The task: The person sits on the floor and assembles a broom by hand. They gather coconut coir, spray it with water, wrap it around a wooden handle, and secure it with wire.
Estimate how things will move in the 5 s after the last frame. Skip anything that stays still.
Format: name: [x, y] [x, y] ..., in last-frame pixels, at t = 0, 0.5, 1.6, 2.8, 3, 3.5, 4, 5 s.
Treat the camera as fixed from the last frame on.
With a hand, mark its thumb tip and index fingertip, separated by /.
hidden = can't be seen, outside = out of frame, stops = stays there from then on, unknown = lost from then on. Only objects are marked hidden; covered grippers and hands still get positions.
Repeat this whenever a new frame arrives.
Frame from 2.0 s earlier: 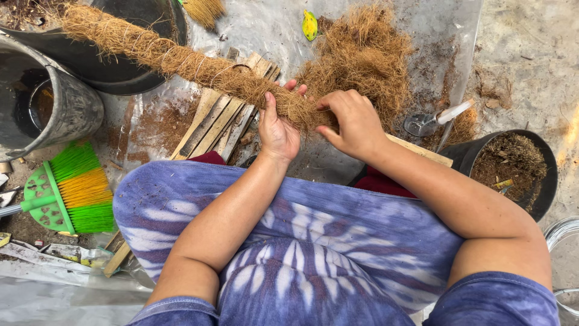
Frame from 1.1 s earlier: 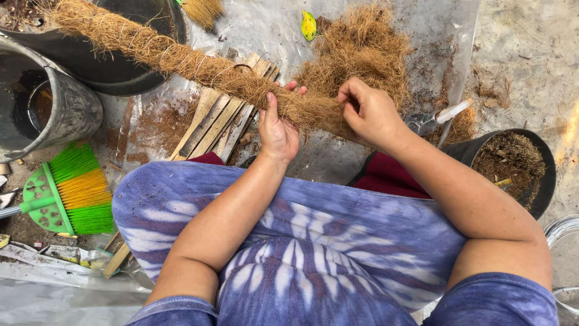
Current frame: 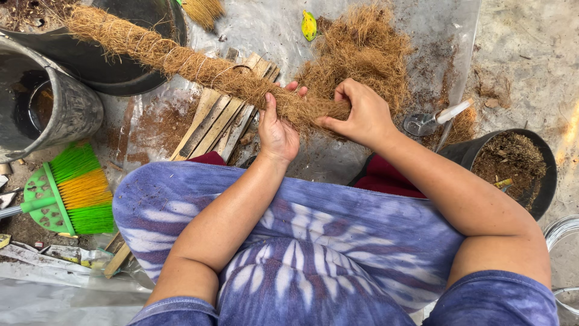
coir-wrapped wooden pole: [246, 85] [248, 84] [256, 79] [191, 91] [211, 89] [212, 85] [219, 81] [249, 78]
left hand: [266, 92]/[278, 84] [268, 91]/[282, 83] [275, 91]/[295, 87] [178, 95]/[211, 87] [201, 97]/[235, 94] [205, 90]/[238, 89] [211, 88]/[243, 87] [240, 89]/[264, 90]
right hand: [321, 122]/[341, 101] [319, 133]/[307, 123] [309, 133]/[308, 99] [260, 127]/[262, 116] [289, 124]/[292, 116] [284, 141]/[289, 115] [274, 139]/[275, 116] [270, 129]/[269, 111]

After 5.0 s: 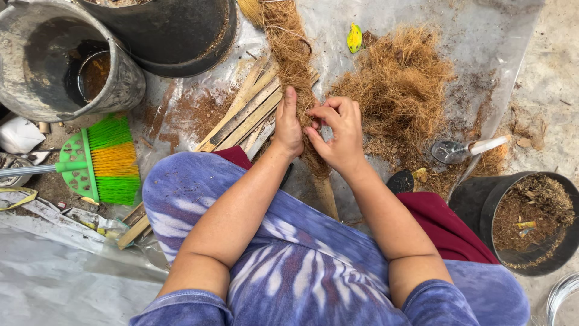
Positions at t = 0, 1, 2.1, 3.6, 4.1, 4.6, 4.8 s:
coir-wrapped wooden pole: [297, 80] [321, 76] [362, 92] [349, 84] stops
thin white string: hidden [365, 68] [384, 66] [360, 70] [353, 75] [351, 70] [355, 68]
left hand: [286, 88]/[306, 93] [321, 102]/[327, 112] [336, 126]/[348, 151] [315, 101]/[350, 112] [343, 111]/[341, 105] [336, 108]/[334, 105] [316, 101]/[336, 100]
right hand: [308, 132]/[311, 114] [414, 80]/[395, 94] [381, 76]/[385, 73] [362, 77]/[373, 76] [347, 95]/[363, 80] [337, 91]/[362, 78] [343, 88]/[367, 75]

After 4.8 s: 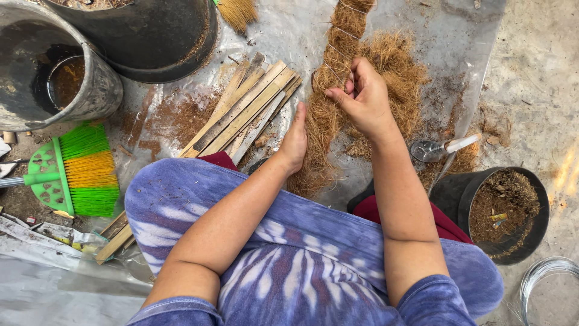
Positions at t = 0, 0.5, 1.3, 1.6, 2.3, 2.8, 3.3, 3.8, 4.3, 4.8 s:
coir-wrapped wooden pole: [331, 83] [336, 87] [334, 84] [337, 85] [340, 87] [342, 85] [346, 83] [347, 87] [345, 87] [340, 87]
thin white string: [337, 72] [343, 73] [342, 70] [340, 80] [350, 64] [357, 52] [363, 48] [367, 45] [369, 44] [364, 44]
left hand: [300, 104]/[320, 103] [317, 114]/[331, 109] [327, 120]/[329, 109] [325, 126]/[337, 136] [311, 106]/[334, 108] [335, 127]/[332, 101] [317, 127]/[329, 112] [322, 124]/[326, 119] [334, 144]/[323, 107] [326, 125]/[332, 114]
right hand: [326, 92]/[348, 79] [333, 95]/[353, 76] [370, 73]/[370, 80] [346, 106]/[320, 88] [342, 97]/[330, 79] [341, 73]/[348, 55] [351, 71]/[356, 52] [356, 72]/[361, 51] [354, 68]/[363, 48] [350, 66]/[356, 53]

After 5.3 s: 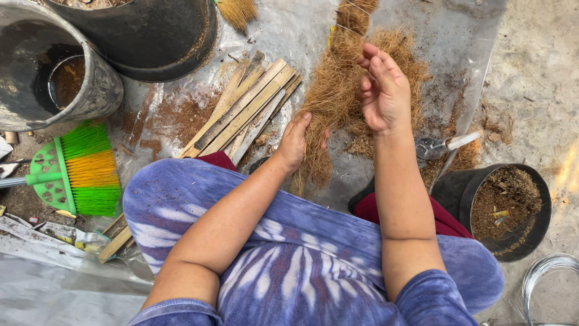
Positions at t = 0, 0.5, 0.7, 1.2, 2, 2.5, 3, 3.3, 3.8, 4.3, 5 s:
coir-wrapped wooden pole: [334, 83] [336, 83] [337, 83] [344, 84] [347, 87] [337, 86] [323, 84] [329, 85] [337, 86] [341, 85] [319, 82]
thin white string: [353, 34] [346, 67] [349, 67] [363, 45] [365, 51] [349, 61] [336, 52] [342, 59] [348, 64] [353, 72] [322, 87]
left hand: [308, 112]/[324, 118] [307, 116]/[323, 123] [309, 117]/[323, 122] [313, 118]/[327, 130] [314, 119]/[332, 131] [309, 113]/[326, 124] [300, 106]/[319, 114] [308, 111]/[330, 123] [313, 113]/[331, 125] [316, 118]/[333, 129] [304, 106]/[314, 104]
right hand: [376, 61]/[370, 50] [361, 77]/[367, 73] [364, 81]/[376, 84] [368, 70]/[370, 68] [370, 72]/[357, 63] [351, 80]/[331, 77] [335, 94]/[335, 94] [340, 103]/[330, 108] [345, 103]/[322, 98] [333, 107]/[324, 94] [331, 91]/[325, 91]

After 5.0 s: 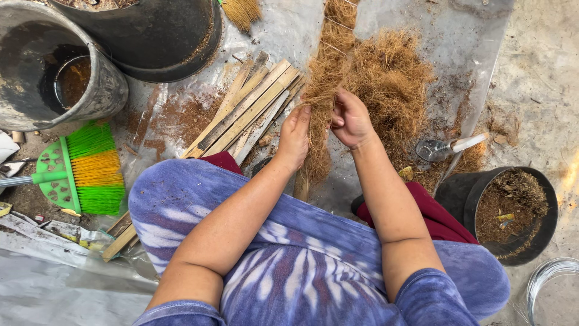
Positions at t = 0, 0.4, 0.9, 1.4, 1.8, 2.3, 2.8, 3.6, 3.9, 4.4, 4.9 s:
coir-wrapped wooden pole: [323, 83] [314, 80] [317, 63] [309, 80] [309, 80] [296, 79] [304, 81] [323, 87] [323, 87] [338, 89] [342, 85]
thin white string: [326, 89] [317, 90] [317, 93] [317, 97] [317, 97] [337, 67] [344, 75] [334, 105] [332, 108] [339, 90] [353, 74]
left hand: [308, 107]/[317, 105] [302, 102]/[309, 101] [342, 124]/[327, 83] [314, 93]/[302, 66] [312, 96]/[315, 79] [299, 90]/[304, 77] [306, 97]/[313, 91] [314, 110]/[326, 107] [311, 111]/[326, 112] [314, 125]/[333, 144] [311, 107]/[326, 104]
right hand: [335, 92]/[329, 92] [317, 102]/[324, 97] [319, 100]/[320, 102] [311, 109]/[313, 103] [314, 111]/[314, 102] [391, 66]/[377, 72] [415, 60]/[402, 78] [336, 113]/[332, 86] [333, 106]/[330, 100] [328, 126]/[316, 110] [337, 105]/[336, 89]

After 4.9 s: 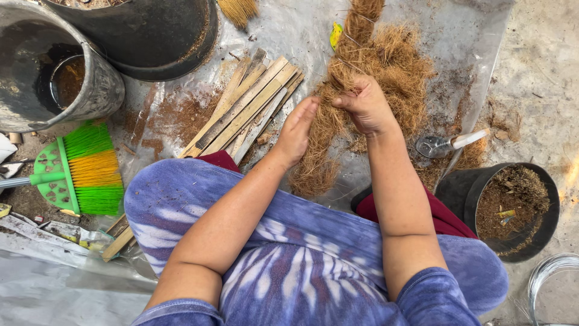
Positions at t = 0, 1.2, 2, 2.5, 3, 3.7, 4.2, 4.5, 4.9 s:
coir-wrapped wooden pole: [340, 81] [323, 83] [335, 82] [340, 82] [339, 80] [342, 80] stops
thin white string: [351, 71] [333, 82] [333, 112] [343, 74] [353, 54] [354, 62] [357, 65] [358, 71] [356, 66]
left hand: [309, 105]/[324, 101] [311, 106]/[327, 118] [302, 100]/[324, 97] [319, 110]/[320, 109] [318, 110]/[315, 85] [344, 135]/[313, 112] [326, 119]/[317, 117] [313, 106]/[312, 109] [317, 115]/[310, 110]
right hand: [334, 102]/[334, 86] [331, 106]/[334, 104] [330, 96]/[356, 99] [336, 103]/[361, 100] [336, 94]/[358, 102] [337, 88]/[363, 101] [351, 93]/[378, 100] [354, 98]/[371, 101] [352, 90]/[375, 97]

